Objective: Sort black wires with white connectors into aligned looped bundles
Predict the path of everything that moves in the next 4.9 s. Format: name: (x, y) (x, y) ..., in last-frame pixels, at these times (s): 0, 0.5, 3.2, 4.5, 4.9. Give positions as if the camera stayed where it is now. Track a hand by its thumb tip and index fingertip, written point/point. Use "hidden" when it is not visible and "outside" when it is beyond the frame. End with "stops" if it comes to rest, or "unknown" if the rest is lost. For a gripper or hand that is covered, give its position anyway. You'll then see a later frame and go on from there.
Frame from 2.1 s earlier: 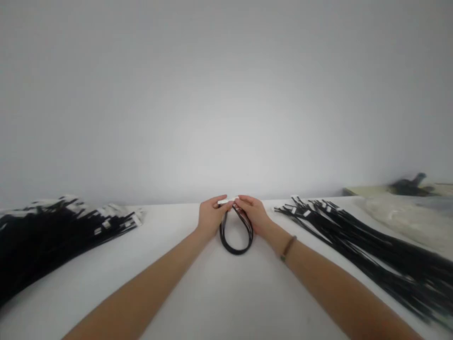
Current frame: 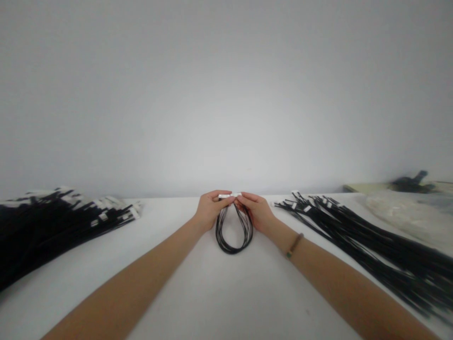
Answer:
right hand: (239, 198)/(237, 196) (239, 197)/(238, 196) (327, 225)/(327, 225) (313, 214)/(314, 217) (311, 214)/(311, 214)

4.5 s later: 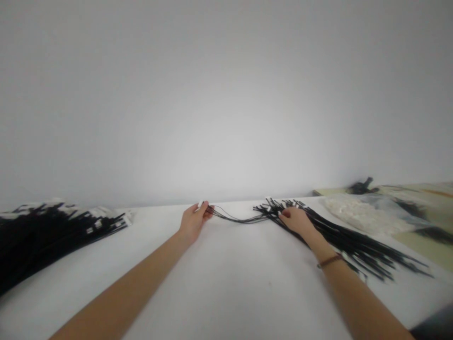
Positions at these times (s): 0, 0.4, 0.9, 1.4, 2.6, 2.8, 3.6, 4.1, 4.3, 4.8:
black wire bundle with white connectors: (244, 221) (243, 221) (234, 224) (219, 230) (210, 244) stops
left hand: (209, 202)/(210, 205) (208, 202)/(208, 202) (200, 198)/(202, 199) (199, 197)/(200, 198) (208, 205)/(210, 203) stops
right hand: (282, 215)/(283, 217) (281, 215)/(282, 215) (273, 207)/(275, 207) (240, 191)/(244, 192) (215, 202)/(216, 200) stops

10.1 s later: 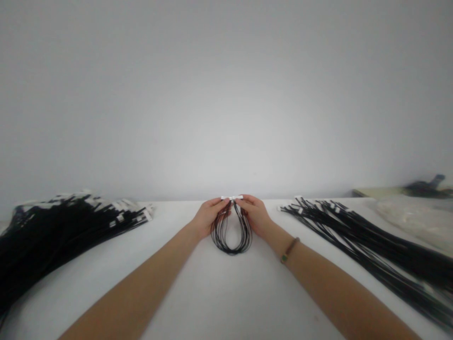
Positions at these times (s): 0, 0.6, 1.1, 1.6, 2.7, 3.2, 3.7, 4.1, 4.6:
right hand: (238, 201)/(237, 198) (238, 201)/(237, 199) (238, 202)/(237, 200) (238, 202)/(238, 199) (235, 206)/(239, 206) (230, 212)/(237, 208) (232, 207)/(234, 214) stops

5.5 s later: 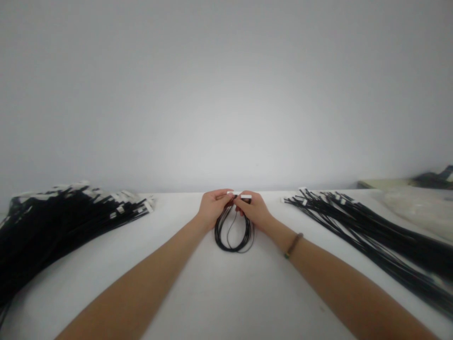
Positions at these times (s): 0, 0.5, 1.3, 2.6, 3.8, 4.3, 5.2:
black wire bundle with white connectors: (234, 249) (236, 237) (228, 228) (234, 241) stops
left hand: (235, 194)/(235, 192) (215, 183)/(223, 186) (210, 185)/(214, 186) (233, 193)/(232, 190) stops
right hand: (235, 199)/(237, 205) (253, 185)/(249, 192) (256, 181)/(249, 183) (242, 191)/(242, 193) stops

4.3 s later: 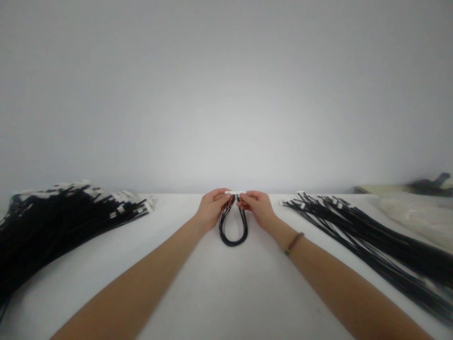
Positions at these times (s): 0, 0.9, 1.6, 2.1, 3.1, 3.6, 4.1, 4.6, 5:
black wire bundle with white connectors: (233, 244) (233, 244) (235, 244) (253, 278) hidden hidden hidden hidden hidden
black wire bundle with white connectors: hidden hidden hidden hidden hidden hidden (356, 252) (328, 265) (319, 249)
left hand: (233, 196)/(232, 192) (232, 195)/(232, 192) (228, 191)/(231, 192) (216, 204)/(258, 216) unknown
right hand: (240, 195)/(240, 197) (241, 195)/(241, 197) (246, 191)/(244, 197) (250, 187)/(243, 191) (364, 230)/(369, 232) (329, 225)/(329, 223) (322, 206)/(318, 207) (355, 293)/(345, 275) (417, 298)/(396, 280)

